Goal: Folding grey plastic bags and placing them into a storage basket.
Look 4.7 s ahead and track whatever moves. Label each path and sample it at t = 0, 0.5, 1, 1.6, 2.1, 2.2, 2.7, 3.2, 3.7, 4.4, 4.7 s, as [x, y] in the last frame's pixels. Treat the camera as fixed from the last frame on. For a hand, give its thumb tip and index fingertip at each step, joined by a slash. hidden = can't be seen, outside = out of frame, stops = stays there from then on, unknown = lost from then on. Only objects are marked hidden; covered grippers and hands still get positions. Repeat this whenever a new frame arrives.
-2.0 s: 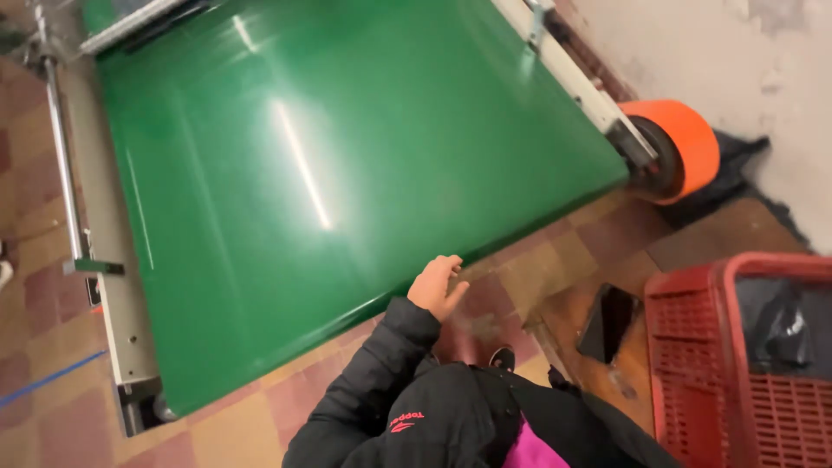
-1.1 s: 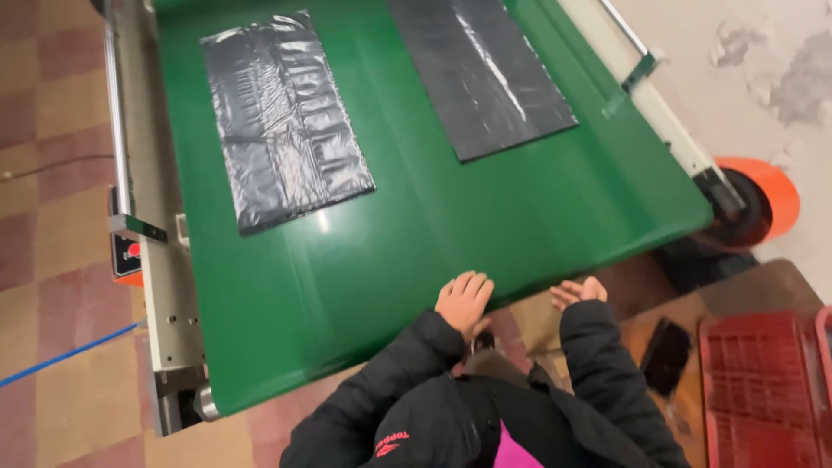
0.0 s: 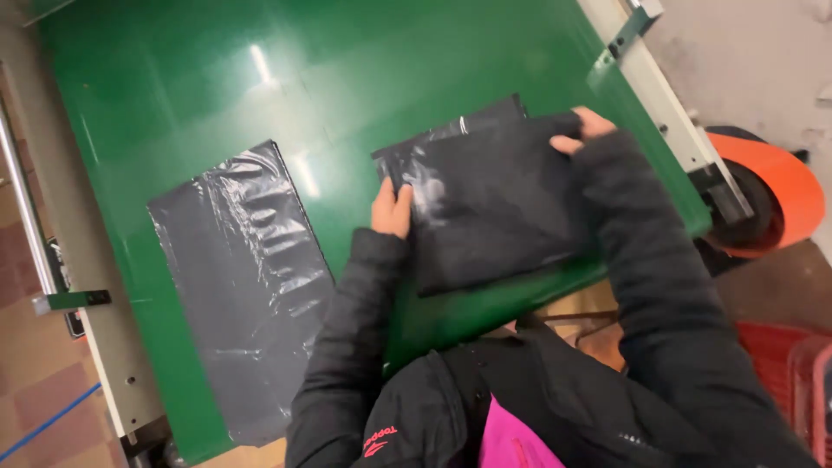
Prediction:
grey plastic bag: [494, 202] [470, 183] [476, 183] [489, 185] [505, 186] [507, 189] [467, 233] [469, 236] [520, 244] stops
grey plastic bag: [247, 289] [247, 289] [247, 289] [247, 289] [247, 289] [247, 289] [247, 289] [247, 289] [291, 253] [366, 254] [371, 249]
left hand: [409, 189]/[406, 180] [388, 172]/[377, 174] [408, 165]/[445, 164] [433, 201]/[412, 179] [482, 208]/[466, 173] [476, 211]/[457, 175] [443, 277]/[438, 271] [436, 227]/[421, 233] [377, 377]/[343, 340] [279, 343]/[275, 335] [268, 239]/[258, 233]
right hand: [555, 143]/[556, 122] [495, 127]/[495, 98] [497, 125]/[496, 113] [543, 206]/[534, 200] [464, 211]/[467, 173] [469, 211]/[477, 170] [459, 293]/[444, 264] [493, 245]/[491, 242] [407, 351]/[387, 330] [418, 298]/[408, 278] [382, 214]/[379, 195]

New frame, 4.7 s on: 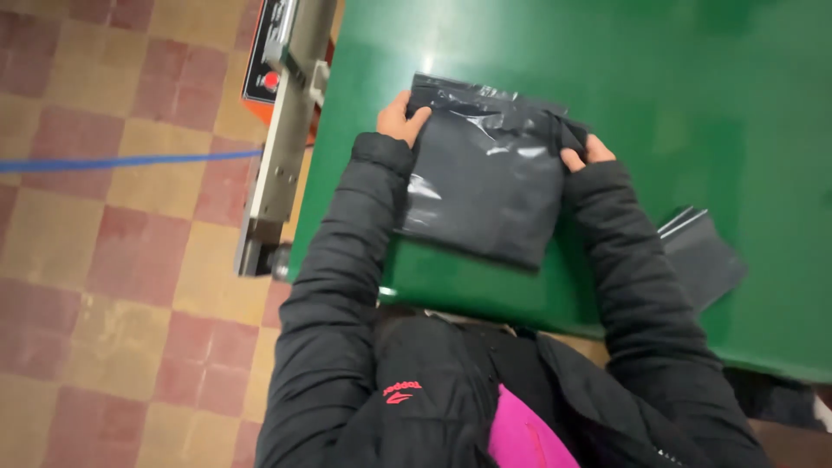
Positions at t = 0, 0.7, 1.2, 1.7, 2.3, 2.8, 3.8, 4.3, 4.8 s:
grey plastic bag: [699, 257] [699, 257] [699, 257] [699, 257] [699, 257] [665, 250] [822, 405] outside hidden
grey plastic bag: [484, 175] [466, 185] [465, 198] [494, 227] [502, 238] [628, 233] [676, 319] outside outside
left hand: [427, 111]/[418, 99] [488, 156]/[487, 140] [392, 168]/[396, 153] [458, 274]/[459, 269] [512, 220]/[506, 205] [638, 215]/[633, 188] [767, 357]/[812, 363] [629, 292]/[645, 279] [584, 311]/[599, 287]
right hand: [561, 151]/[567, 129] [532, 136]/[541, 129] [519, 238]/[517, 233] [464, 283]/[457, 260] [517, 266]/[511, 258] [666, 255]/[703, 254] [747, 375]/[772, 360] outside unknown

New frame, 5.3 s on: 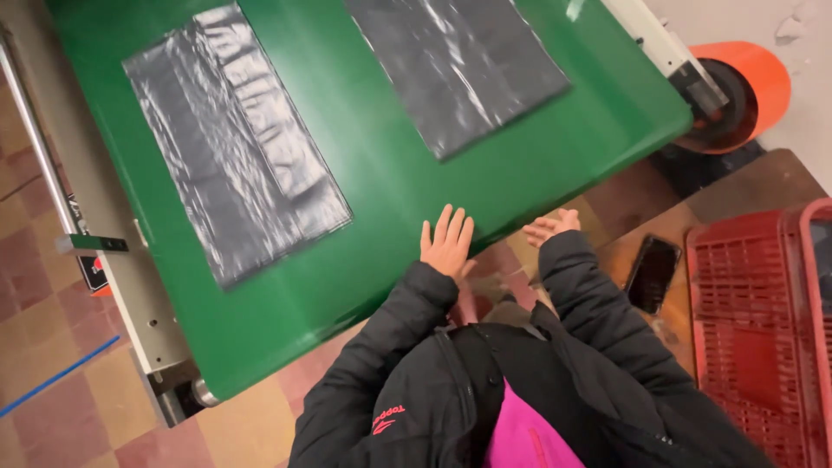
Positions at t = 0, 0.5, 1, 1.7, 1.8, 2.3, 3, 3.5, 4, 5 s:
grey plastic bag: [458, 55] [486, 137] [441, 138] [437, 144] [439, 147] [449, 164] [447, 160] [445, 204] [456, 206] [519, 203]
grey plastic bag: [237, 143] [237, 143] [237, 143] [237, 143] [237, 143] [237, 143] [237, 143] [237, 143] [237, 143] [312, 259]
left hand: [473, 266]/[467, 221] [497, 257]/[505, 243] [365, 131]/[366, 133] [418, 138]/[422, 129] [392, 135]/[420, 133] [364, 184]/[379, 181] [436, 211]/[408, 166] [422, 220]/[432, 229] [420, 208]/[405, 212] [264, 333]/[292, 330]
right hand: [567, 210]/[554, 213] [614, 231]/[600, 218] [492, 84]/[487, 58] [453, 97]/[455, 85] [451, 80]/[453, 75] [513, 176]/[504, 171] [476, 161]/[485, 115] [467, 250]/[452, 242] [487, 206]/[484, 205] [398, 308]/[378, 305]

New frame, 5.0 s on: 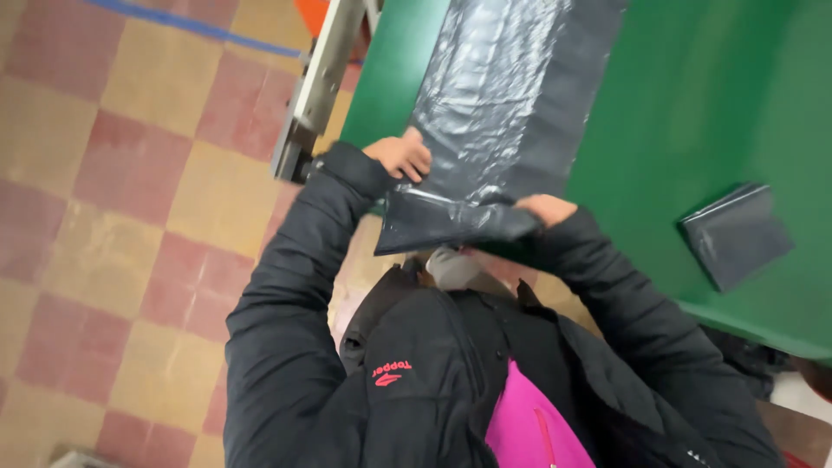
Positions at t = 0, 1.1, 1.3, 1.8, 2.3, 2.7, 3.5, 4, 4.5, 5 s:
grey plastic bag: [737, 237] [737, 237] [737, 237] [737, 237] [737, 237] [737, 237] [665, 226] [688, 258] [794, 446] outside
grey plastic bag: [507, 110] [486, 72] [468, 85] [473, 89] [484, 141] [500, 140] [635, 222] [608, 217] [800, 447] outside
left hand: [418, 143]/[428, 162] [494, 29]/[496, 23] outside/[445, 16] [416, 95]/[419, 56] [476, 103]/[473, 123] [502, 119]/[485, 102] [653, 209]/[645, 194] [663, 224]/[677, 212] [747, 324]/[775, 323] [657, 254]/[668, 243]
right hand: [535, 217]/[522, 200] [546, 22]/[560, 4] [542, 55]/[544, 41] [519, 119]/[515, 108] [469, 180]/[462, 169] [515, 157]/[509, 158] [686, 239]/[714, 240] [686, 252]/[758, 238] [797, 452]/[807, 460] outside

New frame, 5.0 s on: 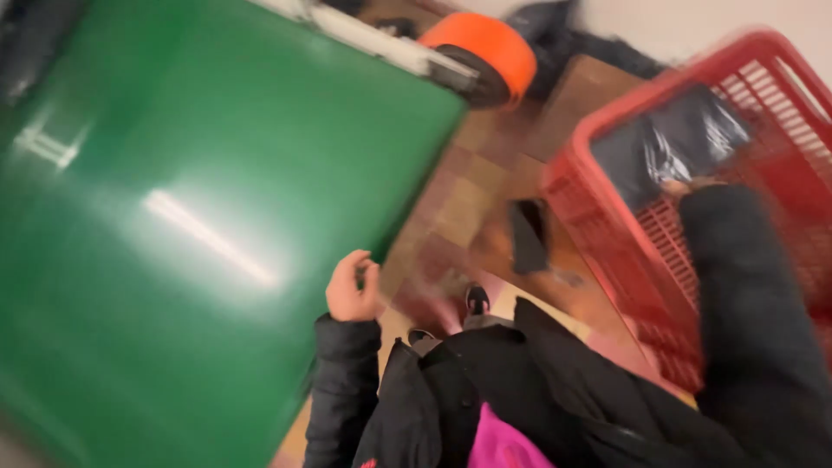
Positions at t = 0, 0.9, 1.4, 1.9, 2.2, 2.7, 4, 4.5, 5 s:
grey plastic bag: hidden [239, 133] [278, 172] [284, 165] [283, 164] [263, 154] [264, 181] [314, 221] [243, 300]
grey plastic bag: hidden [171, 367] [171, 367] [171, 367] [171, 367] [171, 367] [171, 367] [171, 367] [224, 348]
left hand: [373, 265]/[365, 254] [358, 303]/[328, 276] [368, 253]/[363, 240] [207, 185]/[205, 180] [211, 185]/[211, 189] [234, 169]/[214, 167] [296, 195]/[311, 206] [316, 215]/[302, 217] [302, 446]/[271, 441]
right hand: [746, 191]/[752, 192] [450, 180]/[444, 189] [466, 186]/[458, 167] [294, 89]/[286, 74] [278, 96]/[266, 77] [287, 109]/[278, 85] [345, 222]/[332, 220] [395, 185]/[401, 179] [339, 383]/[305, 386]

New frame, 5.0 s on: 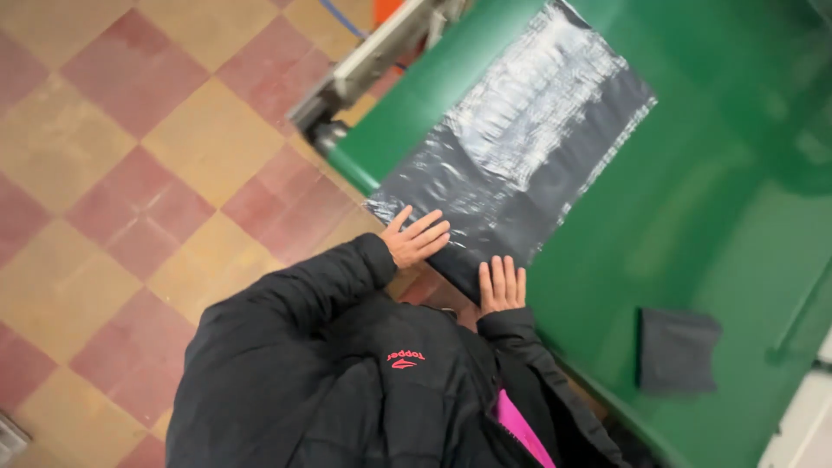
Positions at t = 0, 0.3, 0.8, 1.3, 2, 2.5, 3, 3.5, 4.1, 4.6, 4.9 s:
grey plastic bag: [514, 156] [526, 181] [527, 200] [519, 216] [532, 215] [523, 218] [532, 222] [527, 250] [528, 264] [533, 270] [527, 274]
left hand: [428, 256]/[446, 230] [410, 236]/[424, 229] [530, 119]/[527, 111] [546, 107]/[543, 97] [507, 113]/[524, 136] [484, 159]/[493, 129] [518, 240]/[553, 218] [493, 262]/[494, 259] [585, 249]/[549, 262] [577, 254]/[566, 238] [600, 276]/[607, 267]
right hand: [476, 292]/[487, 265] [500, 306]/[502, 289] [624, 210]/[632, 210] [610, 213]/[641, 203] [592, 266]/[594, 257] [588, 275]/[591, 272] [568, 298]/[572, 283] [516, 280]/[530, 257] [498, 300]/[525, 268] [533, 315]/[551, 307] [572, 325]/[584, 326]

